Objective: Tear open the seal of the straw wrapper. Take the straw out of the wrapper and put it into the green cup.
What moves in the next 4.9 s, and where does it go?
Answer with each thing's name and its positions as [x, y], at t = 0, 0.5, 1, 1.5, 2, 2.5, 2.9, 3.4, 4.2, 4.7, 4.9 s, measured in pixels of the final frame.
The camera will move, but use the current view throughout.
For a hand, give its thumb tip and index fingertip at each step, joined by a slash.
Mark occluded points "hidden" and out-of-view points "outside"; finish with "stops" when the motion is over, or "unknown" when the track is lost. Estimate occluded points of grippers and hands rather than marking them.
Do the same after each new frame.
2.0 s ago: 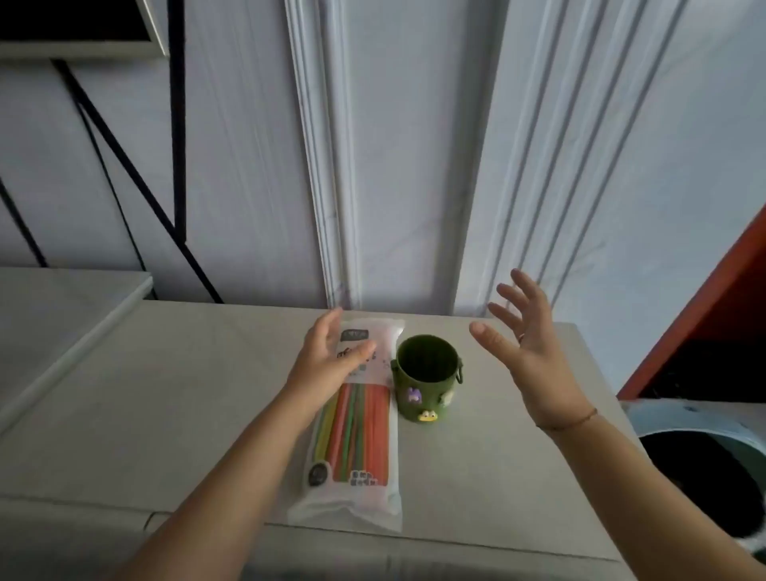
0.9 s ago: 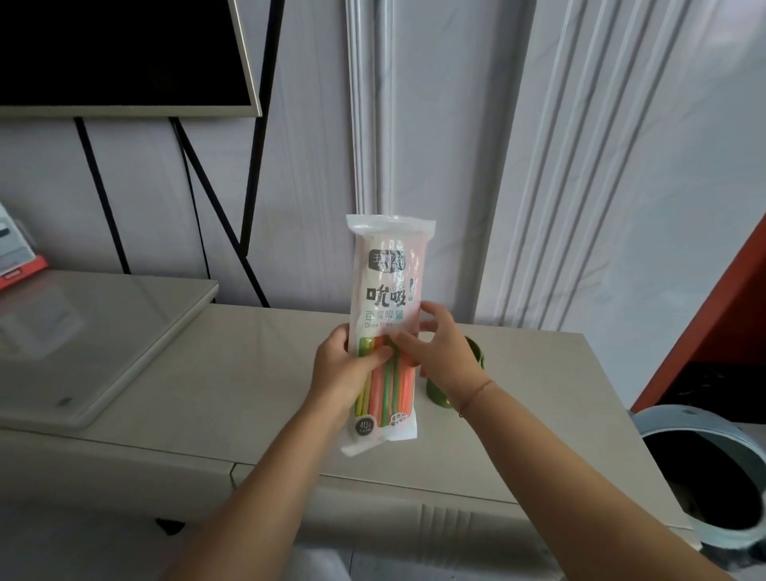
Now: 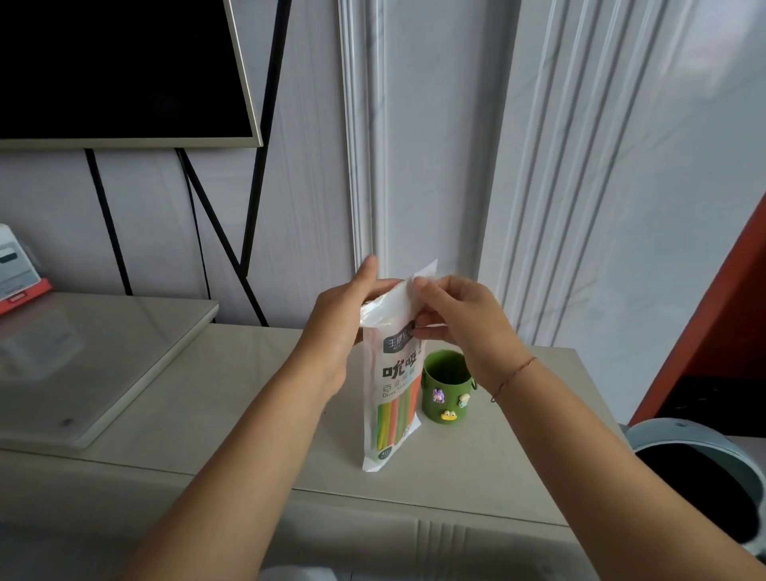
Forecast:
plastic straw package: [394, 375] [391, 386] [386, 387] [388, 381] [402, 387] [412, 381] [411, 363] [380, 336] [354, 298] [342, 318] [349, 338]
left hand: [374, 255]/[411, 278] [406, 296]/[409, 301] [403, 313]/[407, 315] [365, 299]/[365, 306] [408, 300]/[398, 312] [430, 304]/[429, 349] [407, 344]/[449, 383] [396, 336]/[390, 323] [407, 322]/[382, 288] [379, 318]/[367, 300] [377, 328]/[369, 320]
right hand: [414, 278]/[417, 298] [404, 296]/[404, 315] [407, 311]/[398, 322] [442, 315]/[439, 325] [451, 319]/[447, 338] [467, 320]/[460, 328] [476, 333]/[469, 333] [477, 346]/[464, 343] [465, 337]/[450, 336] [457, 338]/[452, 337] [461, 338]/[456, 340]

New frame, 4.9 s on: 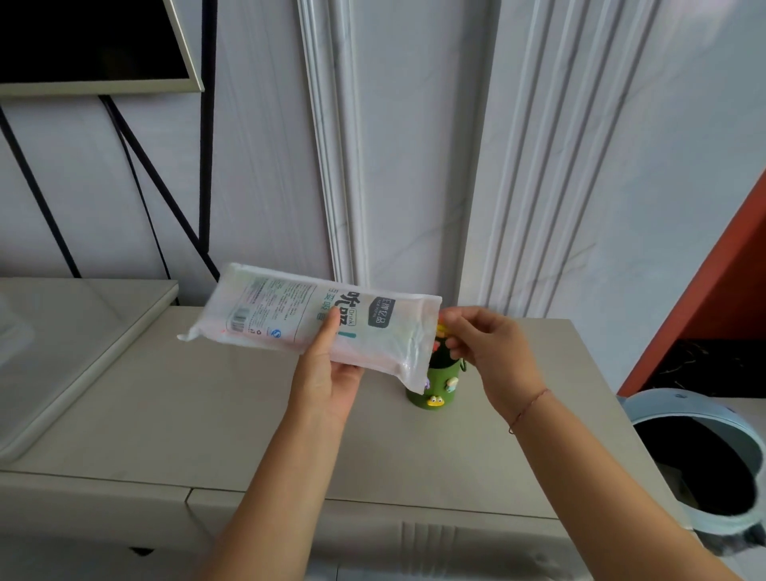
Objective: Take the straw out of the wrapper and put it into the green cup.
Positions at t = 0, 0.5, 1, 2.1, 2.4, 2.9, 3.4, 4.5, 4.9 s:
plastic straw package: [317, 321] [301, 351] [293, 347] [266, 355] [259, 359] [257, 361] [231, 372] [249, 364] [245, 364]
bunch of pink, orange, yellow and green straws: [440, 331] [443, 320] [475, 317] [524, 312] [538, 314] [538, 311] [565, 310] [610, 297] [576, 290]
left hand: [347, 309]/[339, 299] [328, 332]/[317, 330] [322, 326]/[310, 324] [297, 331]/[288, 334] [292, 334]/[281, 336] [291, 337]/[279, 341] [264, 343]/[256, 347] [288, 336]/[280, 340] [282, 335]/[272, 335]
right hand: [448, 316]/[442, 319] [472, 304]/[477, 308] [472, 305]/[465, 307] [527, 296]/[524, 299] [544, 297]/[543, 302] [546, 296]/[545, 301] [573, 292]/[574, 297] [610, 280]/[607, 281] [569, 272]/[565, 274]

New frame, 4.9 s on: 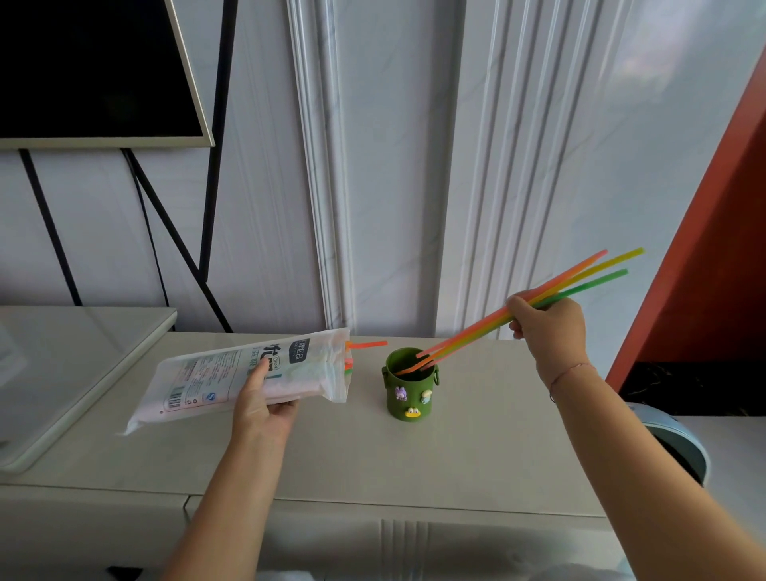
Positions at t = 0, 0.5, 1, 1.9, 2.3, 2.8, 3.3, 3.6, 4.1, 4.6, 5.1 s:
plastic straw package: [244, 377] [253, 381] [274, 377] [281, 361] [292, 335] [293, 386] [282, 398] [291, 396] [295, 394] [295, 394] [255, 401]
bunch of pink, orange, yellow and green straws: [519, 310] [470, 314] [449, 326] stops
bunch of blue, green and yellow straws: hidden hidden hidden hidden hidden [405, 368] [417, 361] [420, 359] [436, 356] [441, 355] [464, 346]
left hand: [277, 351]/[267, 353] [286, 359]/[279, 361] [301, 361]/[292, 360] [320, 357]/[305, 342] [340, 350]/[315, 321] [324, 374]/[314, 364] [314, 380]/[301, 379] [321, 377]/[308, 376] [325, 377]/[312, 375] [325, 378]/[312, 378] [289, 377]/[277, 381]
right hand: [514, 296]/[512, 298] [463, 308]/[461, 315] [426, 349]/[432, 352] [426, 371]/[406, 369] [413, 381]/[400, 367] [398, 367]/[397, 364] [432, 345]/[429, 345] [417, 351]/[412, 352] [413, 348]/[409, 346] [412, 348]/[410, 346] [464, 332]/[463, 334]

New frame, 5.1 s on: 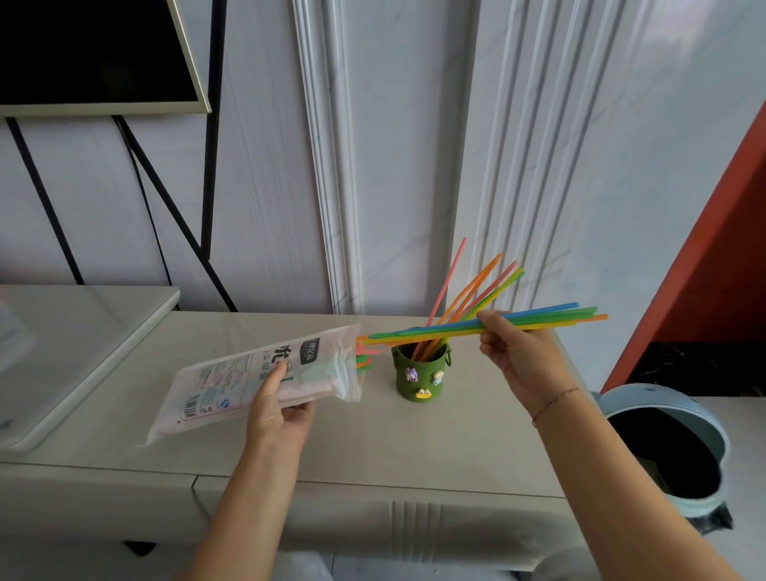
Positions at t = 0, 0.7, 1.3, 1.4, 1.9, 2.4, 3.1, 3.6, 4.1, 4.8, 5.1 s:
plastic straw package: [261, 382] [269, 377] [281, 373] [283, 373] [285, 372] [289, 369] [299, 370] [279, 373] [267, 380] [279, 384] [282, 385]
bunch of blue, green and yellow straws: [483, 326] [530, 309] [456, 302] [453, 298] [463, 299] stops
bunch of green, red and pink straws: hidden hidden hidden hidden hidden [402, 360] [419, 353] [427, 350] [433, 346] [439, 343] [456, 340]
left hand: [296, 357]/[283, 362] [304, 356]/[291, 357] [311, 354]/[300, 353] [313, 354]/[302, 352] [320, 357]/[306, 355] [330, 354]/[313, 350] [337, 355]/[321, 350] [316, 357]/[301, 357] [304, 360]/[289, 363] [312, 365]/[295, 371] [317, 366]/[300, 371]
right hand: [480, 310]/[480, 313] [511, 301]/[512, 300] [453, 327]/[456, 334] [449, 334]/[451, 337] [452, 338]/[456, 344] [401, 368]/[398, 365] [408, 362]/[403, 359] [437, 340]/[432, 339] [456, 332]/[450, 333] stops

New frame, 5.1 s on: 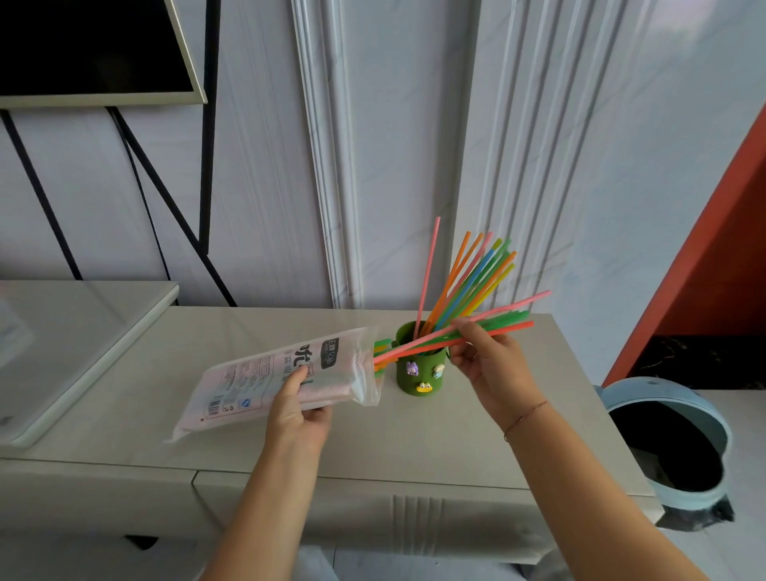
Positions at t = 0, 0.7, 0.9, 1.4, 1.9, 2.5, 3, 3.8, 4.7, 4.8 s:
plastic straw package: [281, 380] [263, 384] [271, 383] [286, 377] [291, 378] [290, 369] [291, 363] [285, 379] [276, 381] [283, 383]
bunch of green, red and pink straws: [457, 334] [512, 313] [521, 305] [478, 308] [473, 308] [481, 307] stops
bunch of orange, yellow and green straws: hidden hidden hidden hidden hidden hidden [411, 363] [428, 360] [448, 346] [451, 345]
left hand: [316, 361]/[299, 366] [299, 364]/[282, 368] [305, 363]/[289, 367] [317, 362]/[299, 363] [321, 363]/[304, 364] [326, 357]/[308, 354] [333, 355]/[311, 346] [319, 362]/[300, 368] [312, 365]/[294, 370] [318, 366]/[300, 369]
right hand: [455, 323]/[450, 326] [486, 304]/[484, 308] [494, 300]/[493, 302] [448, 318]/[451, 330] [478, 294]/[475, 305] [450, 339]/[449, 357] [410, 360]/[406, 361] [432, 349]/[428, 350] [444, 338]/[440, 336] [436, 342]/[428, 329]

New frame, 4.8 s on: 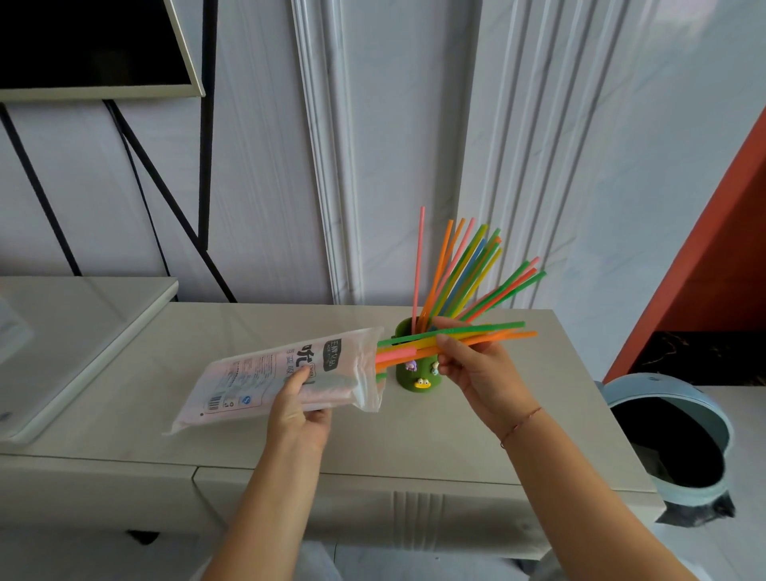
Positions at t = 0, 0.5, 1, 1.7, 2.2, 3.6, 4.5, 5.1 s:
plastic straw package: [283, 379] [267, 378] [262, 377] [273, 374] [283, 377] [282, 321] [299, 368] [287, 373]
bunch of orange, yellow and green straws: [452, 340] [467, 336] [522, 317] [477, 311] [465, 308] [470, 305] stops
bunch of pink straws: hidden [379, 357] [375, 357] [389, 361] [395, 367] [424, 366] [411, 358] [437, 356]
left hand: [318, 362]/[300, 365] [299, 360]/[283, 364] [296, 358]/[281, 360] [308, 357]/[290, 357] [314, 361]/[295, 361] [337, 334]/[304, 311] [334, 360]/[319, 350] [326, 360]/[308, 361]
right hand: [437, 338]/[429, 324] [465, 320]/[457, 326] [516, 301]/[512, 307] [462, 310]/[458, 321] [440, 321]/[444, 333] [413, 367]/[408, 363] [412, 352]/[410, 350] [444, 334]/[436, 343]

